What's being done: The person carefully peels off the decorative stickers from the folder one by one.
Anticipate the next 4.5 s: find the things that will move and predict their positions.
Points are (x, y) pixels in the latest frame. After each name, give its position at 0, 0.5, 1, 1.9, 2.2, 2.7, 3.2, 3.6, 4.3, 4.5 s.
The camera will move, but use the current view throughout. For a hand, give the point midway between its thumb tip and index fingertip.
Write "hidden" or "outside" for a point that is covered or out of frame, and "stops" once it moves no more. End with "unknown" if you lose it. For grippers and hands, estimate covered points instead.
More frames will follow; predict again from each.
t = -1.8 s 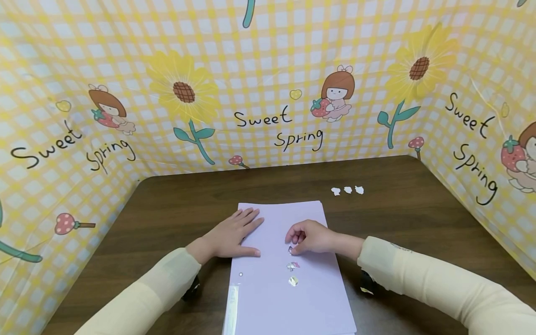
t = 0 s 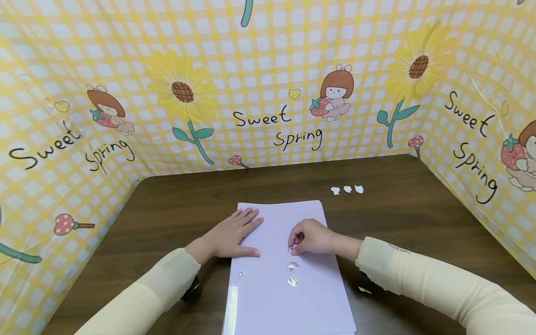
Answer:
purple cartoon sticker: (291, 250) (291, 250) (290, 249) (293, 242) (301, 229) (319, 211) (337, 193) (349, 190) (367, 185) (370, 184)
right hand: (282, 250) (282, 250) (282, 250) (285, 241) (293, 229) (312, 211) (329, 196) (340, 190) (358, 184) (360, 184)

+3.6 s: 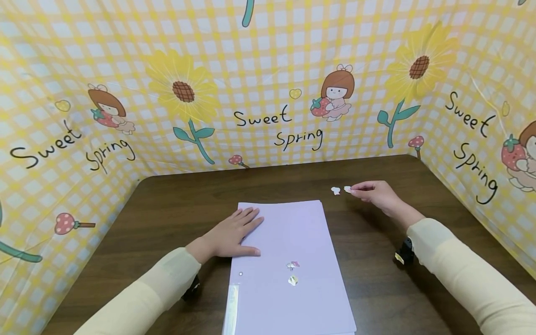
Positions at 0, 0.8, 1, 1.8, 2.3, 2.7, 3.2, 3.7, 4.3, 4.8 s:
purple cartoon sticker: (349, 190) (368, 185) (370, 184) (369, 187) stops
right hand: (341, 190) (359, 184) (361, 184) (360, 188) (361, 189) (363, 190) (361, 188) (346, 195) (314, 214) (292, 236)

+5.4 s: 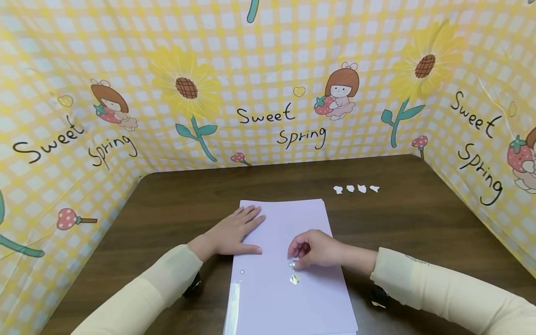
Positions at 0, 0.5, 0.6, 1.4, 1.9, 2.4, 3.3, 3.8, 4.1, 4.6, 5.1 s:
pink cartoon sticker: (294, 263) (294, 264) (294, 264) (294, 266) (293, 266) (292, 264) (298, 255) (307, 239) (317, 227) (331, 209) (355, 194)
right hand: (284, 261) (284, 263) (284, 263) (285, 265) (286, 265) (285, 262) (293, 250) (302, 234) (310, 222) (323, 209) (347, 193)

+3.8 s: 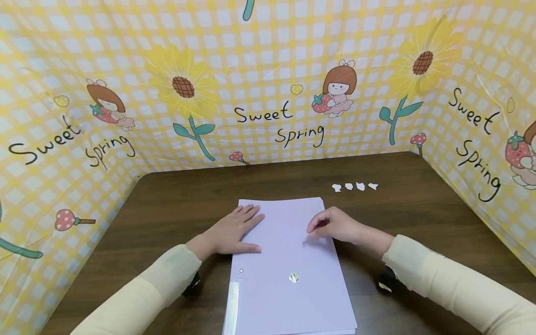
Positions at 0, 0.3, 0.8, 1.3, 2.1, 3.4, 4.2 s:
pink cartoon sticker: (306, 237) (315, 225) (330, 207) (354, 192) (384, 183) (387, 187) (387, 187)
right hand: (300, 233) (309, 221) (322, 207) (346, 192) (374, 182) stops

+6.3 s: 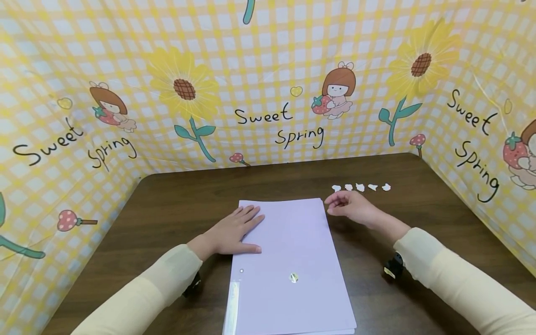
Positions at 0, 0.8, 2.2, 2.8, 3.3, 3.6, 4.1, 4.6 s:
yellow cartoon sticker: (294, 277) (294, 277) (294, 277) (294, 276) (292, 275) (293, 268) (302, 249) (314, 232)
right hand: (318, 207) (287, 250) (285, 277) (285, 277) (284, 276) (285, 267) (294, 247) (304, 231)

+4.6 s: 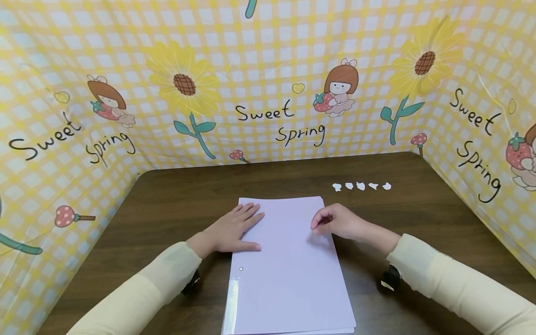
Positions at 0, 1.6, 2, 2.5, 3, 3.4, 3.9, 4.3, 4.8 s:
yellow cartoon sticker: (314, 231) (353, 190) (370, 183) (390, 180) (402, 182) stops
right hand: (304, 230) (345, 190) (360, 185) (377, 181) (389, 183) stops

